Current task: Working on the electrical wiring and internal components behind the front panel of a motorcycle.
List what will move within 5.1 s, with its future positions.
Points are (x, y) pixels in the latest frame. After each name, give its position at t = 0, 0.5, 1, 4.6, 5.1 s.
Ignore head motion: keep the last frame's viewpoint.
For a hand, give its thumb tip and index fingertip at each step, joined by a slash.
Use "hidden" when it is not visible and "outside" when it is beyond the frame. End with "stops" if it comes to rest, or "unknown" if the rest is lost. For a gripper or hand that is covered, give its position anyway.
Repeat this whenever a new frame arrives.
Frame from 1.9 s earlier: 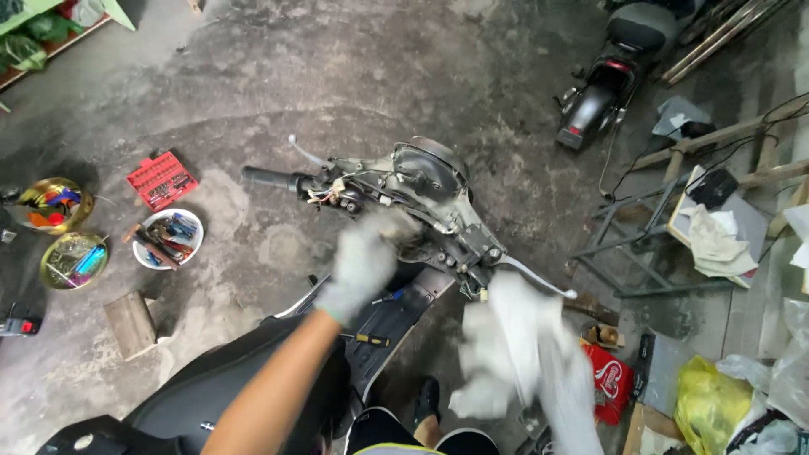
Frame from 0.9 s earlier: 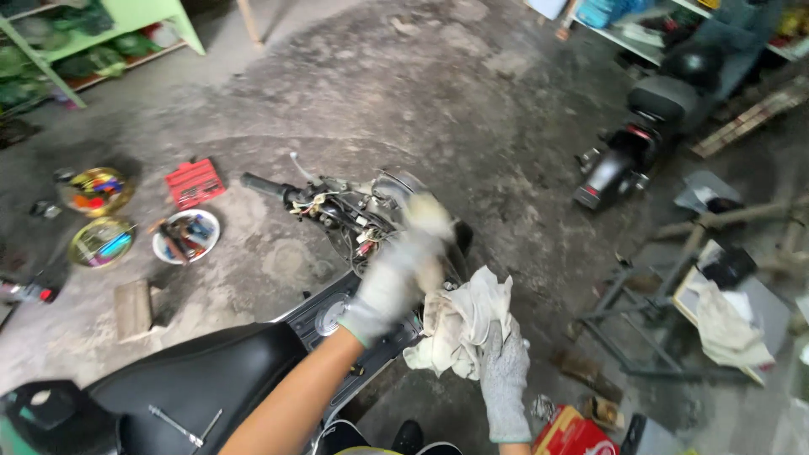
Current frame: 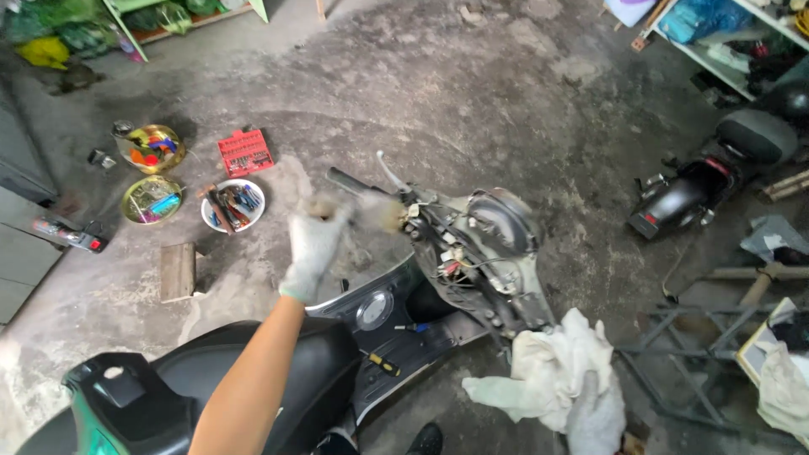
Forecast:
wooden-handled paintbrush: (356, 210) (361, 152) (392, 135) (262, 366) (254, 359)
white cloth rag: (546, 370) (540, 375) (546, 376) hidden (412, 379)
left hand: (349, 206)/(345, 200) (370, 148)/(364, 154) (401, 137)/(398, 133) (253, 337)/(252, 353) outside/(401, 372)
right hand: (585, 370)/(592, 356) (586, 368)/(600, 366) (588, 375)/(599, 372) unknown

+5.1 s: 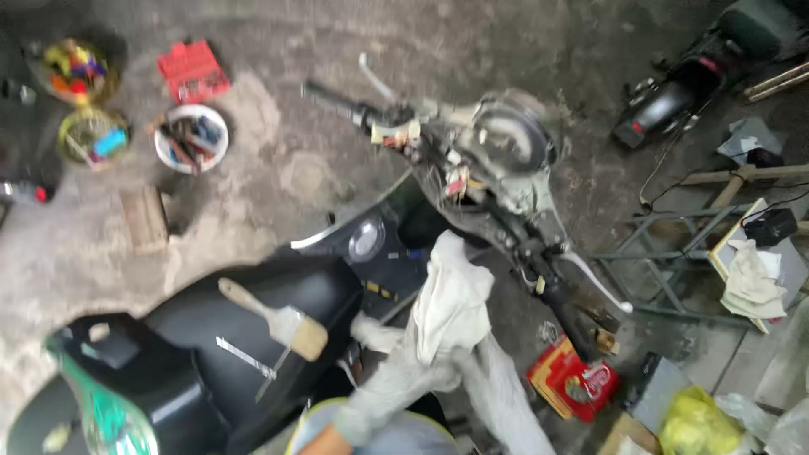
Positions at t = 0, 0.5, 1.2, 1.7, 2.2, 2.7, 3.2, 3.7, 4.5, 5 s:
white cloth rag: (445, 307) (470, 190) (496, 206) (536, 204) (515, 189) (554, 217) (500, 236) (408, 168) (517, 148) (370, 146)
left hand: (442, 380)/(434, 302) (444, 178)/(439, 173) (532, 236)/(542, 215) (512, 233)/(565, 204) (508, 199)/(514, 182) (550, 243)/(564, 213) (477, 223)/(475, 218) (447, 204)/(433, 200) (495, 108)/(491, 110) (381, 118)/(380, 114)
right hand: (500, 334)/(491, 330) (520, 290)/(569, 269) (515, 301)/(553, 281) (521, 300)/(555, 287) (531, 301)/(562, 288) (536, 303)/(567, 289) (534, 306)/(570, 288) (533, 307)/(567, 295) (530, 306)/(565, 294) (535, 311)/(569, 296)

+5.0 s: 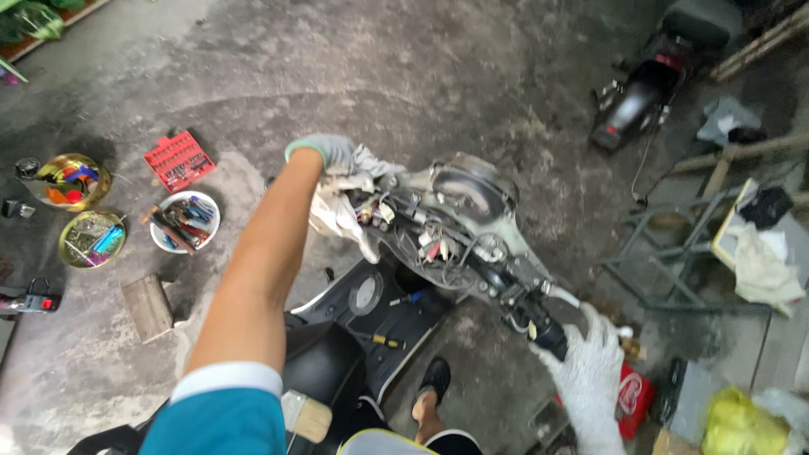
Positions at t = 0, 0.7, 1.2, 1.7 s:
white cloth rag: (346, 202) (265, 281) (370, 357) (417, 329)
left hand: (351, 174)/(351, 169) (214, 274)/(216, 246) (358, 375)/(357, 344) (394, 304)/(410, 295)

